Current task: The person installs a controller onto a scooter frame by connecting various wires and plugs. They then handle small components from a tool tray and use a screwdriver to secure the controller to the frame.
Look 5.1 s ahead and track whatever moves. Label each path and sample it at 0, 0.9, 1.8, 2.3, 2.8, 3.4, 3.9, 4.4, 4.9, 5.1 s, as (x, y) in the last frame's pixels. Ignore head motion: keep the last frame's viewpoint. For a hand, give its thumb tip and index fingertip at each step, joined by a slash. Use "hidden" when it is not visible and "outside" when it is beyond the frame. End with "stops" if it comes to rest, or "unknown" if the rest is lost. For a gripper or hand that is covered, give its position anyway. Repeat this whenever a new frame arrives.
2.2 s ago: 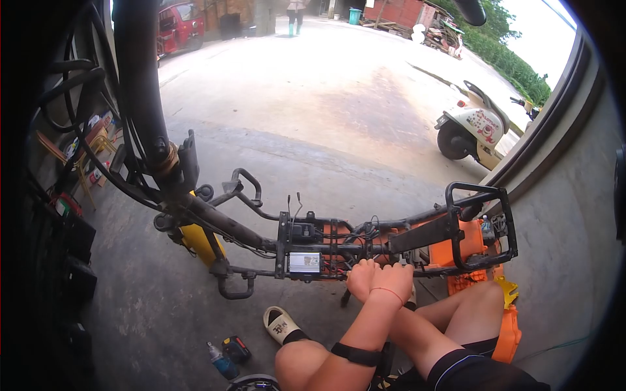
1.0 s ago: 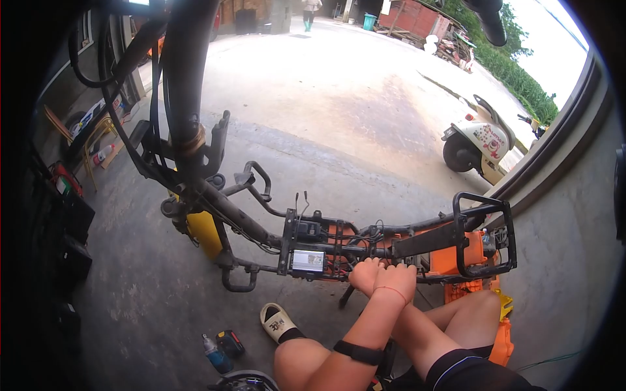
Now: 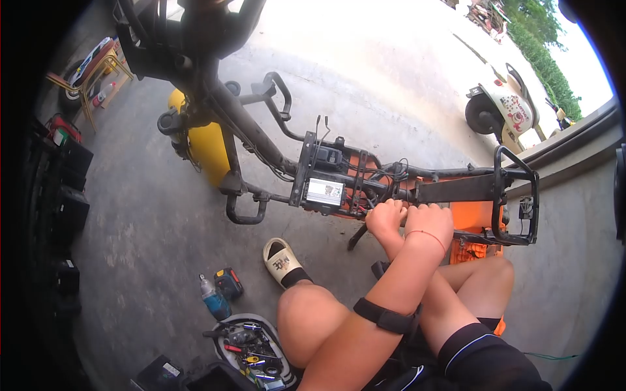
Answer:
left hand: (440, 225)/(437, 222) (440, 224)/(437, 221) (439, 220)/(436, 216) (439, 223)/(436, 219) (438, 226)/(434, 225) (436, 226)/(431, 226) (442, 238)/(438, 236) (436, 239)/(432, 243) (422, 224)/(424, 211) (439, 241)/(440, 208)
right hand: (372, 214)/(380, 216) (354, 218)/(349, 211) (337, 207)/(335, 184) (337, 207)/(335, 185) (344, 193)/(336, 160) (337, 211)/(329, 186) (342, 270)/(335, 255) (349, 273)/(344, 262) (352, 262)/(349, 253) (389, 244)/(375, 238)

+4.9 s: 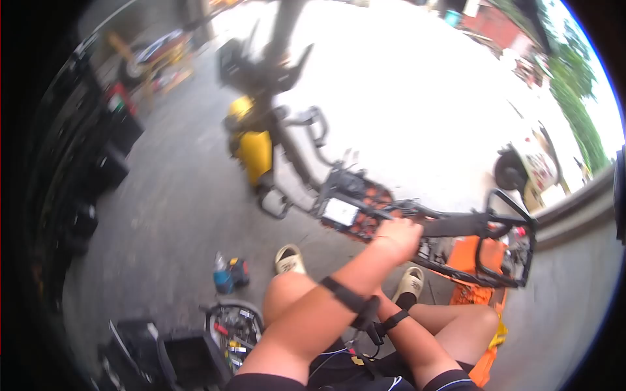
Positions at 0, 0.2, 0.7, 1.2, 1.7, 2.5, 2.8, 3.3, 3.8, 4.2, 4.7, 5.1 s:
large orange plastic body panel: (484, 366) (484, 366) (484, 366) (484, 366) (484, 366) (484, 366) (484, 366) (470, 378) (475, 378) (492, 371) stops
yellow plastic body panel: (499, 335) (499, 335) (499, 335) (499, 335) (499, 335) (499, 335) (499, 335) (488, 332) (483, 336) stops
left hand: (408, 242)/(413, 233) (418, 257)/(423, 230) (424, 227)/(428, 210) (396, 238)/(396, 213) (376, 251)/(389, 223) (409, 278)/(420, 274) (397, 275)/(409, 269) (362, 258)/(373, 253) (376, 273)/(382, 271) (365, 286)/(368, 281) (392, 292)/(396, 282) (409, 300)/(413, 285)
right hand: (350, 276)/(349, 268) (378, 255)/(369, 250) (437, 244)/(404, 231) (425, 258)/(397, 239) (549, 326)/(540, 311) (420, 376)/(421, 374) (428, 370)/(429, 368) (406, 387)/(407, 383) (417, 388)/(420, 383) (412, 362)/(423, 360) (427, 351)/(428, 352) (505, 301)/(503, 296)

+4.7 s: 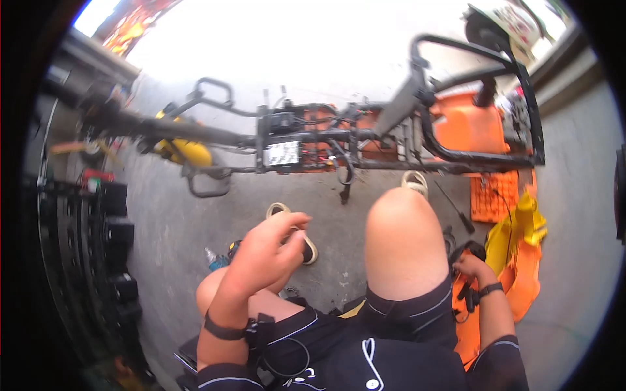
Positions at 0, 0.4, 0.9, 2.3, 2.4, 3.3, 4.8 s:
left hand: (302, 234)/(307, 219) (329, 239)/(330, 217) (303, 205)/(305, 185) (205, 180)/(201, 183) (203, 180)/(200, 183) (197, 179)/(196, 186) (208, 202)/(210, 206)
right hand: (455, 268)/(459, 268) (489, 211)/(483, 202) (352, 136)/(351, 108) (415, 117)/(434, 115) (416, 111)/(432, 116) (414, 103)/(431, 112) (376, 143)/(389, 144)

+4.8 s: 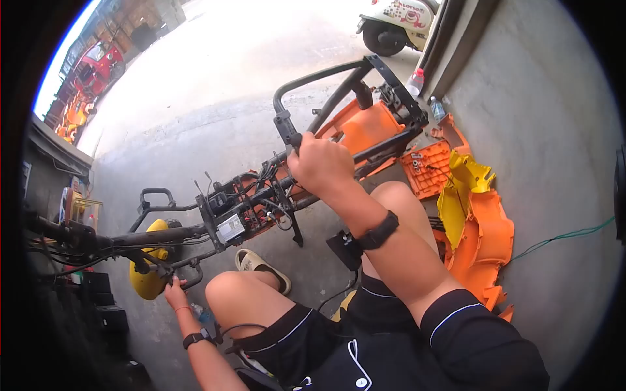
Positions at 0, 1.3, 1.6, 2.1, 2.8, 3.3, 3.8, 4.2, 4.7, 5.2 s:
scooter handlebar and fork with yellow fender: (78, 238) (83, 234) (81, 223) (88, 240) (144, 265) (75, 224) stops
right hand: (287, 172)/(300, 168) (298, 155)/(314, 146) (298, 157)/(314, 145) (295, 158)/(313, 147) (284, 128)/(301, 114) (288, 127)/(307, 114) (303, 144)/(318, 119) (311, 150)/(322, 119) stops

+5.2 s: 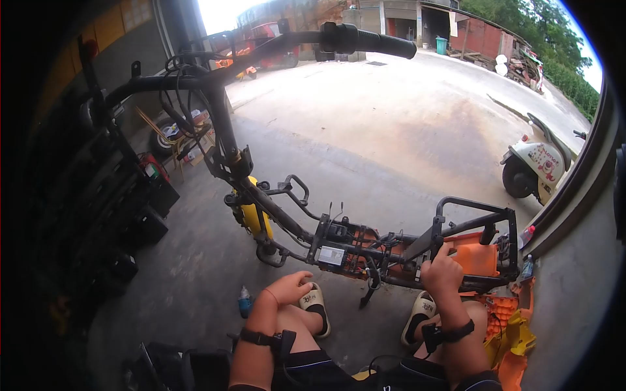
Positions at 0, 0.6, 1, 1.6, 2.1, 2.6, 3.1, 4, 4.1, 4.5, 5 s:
scooter handlebar and fork with yellow fender: (233, 163) (233, 163) (233, 163) (233, 167) (234, 170) (237, 173) (231, 148) (243, 164) (241, 164) (224, 159) (222, 158)
left hand: (312, 287)/(312, 276) (312, 285)/(313, 274) (72, 185)/(78, 162) (51, 224)/(49, 185) (86, 287)/(58, 236) (237, 278)/(209, 201) (373, 240)/(372, 177) (71, 272)/(50, 205) (49, 237)/(41, 182) (52, 160)/(75, 148) (70, 147)/(94, 126)

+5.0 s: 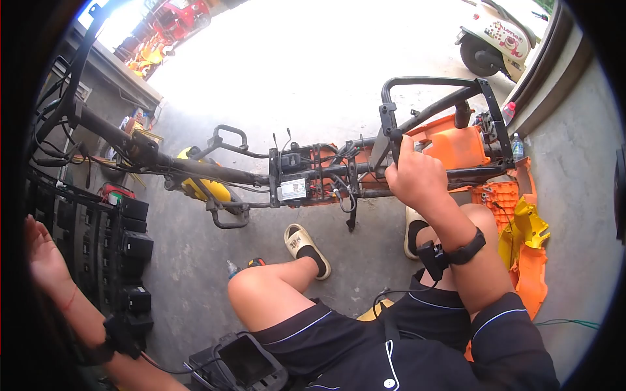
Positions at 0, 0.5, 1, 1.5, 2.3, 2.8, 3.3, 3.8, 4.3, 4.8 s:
red and black screwdriver: (261, 323) (261, 323) (261, 323) (261, 323) (265, 324) (228, 302) (224, 273) (293, 203) (345, 187) (325, 205)
scooter handlebar and fork with yellow fender: (140, 152) (181, 227) stops
right hand: (395, 166)/(408, 143) (392, 163)/(407, 122) (394, 160)/(392, 124) (392, 159)/(389, 125) (392, 159)/(392, 122) (383, 172)/(382, 132) (247, 267)/(247, 248) (315, 177)/(314, 185) (372, 163)/(375, 167) (350, 184)/(353, 184)

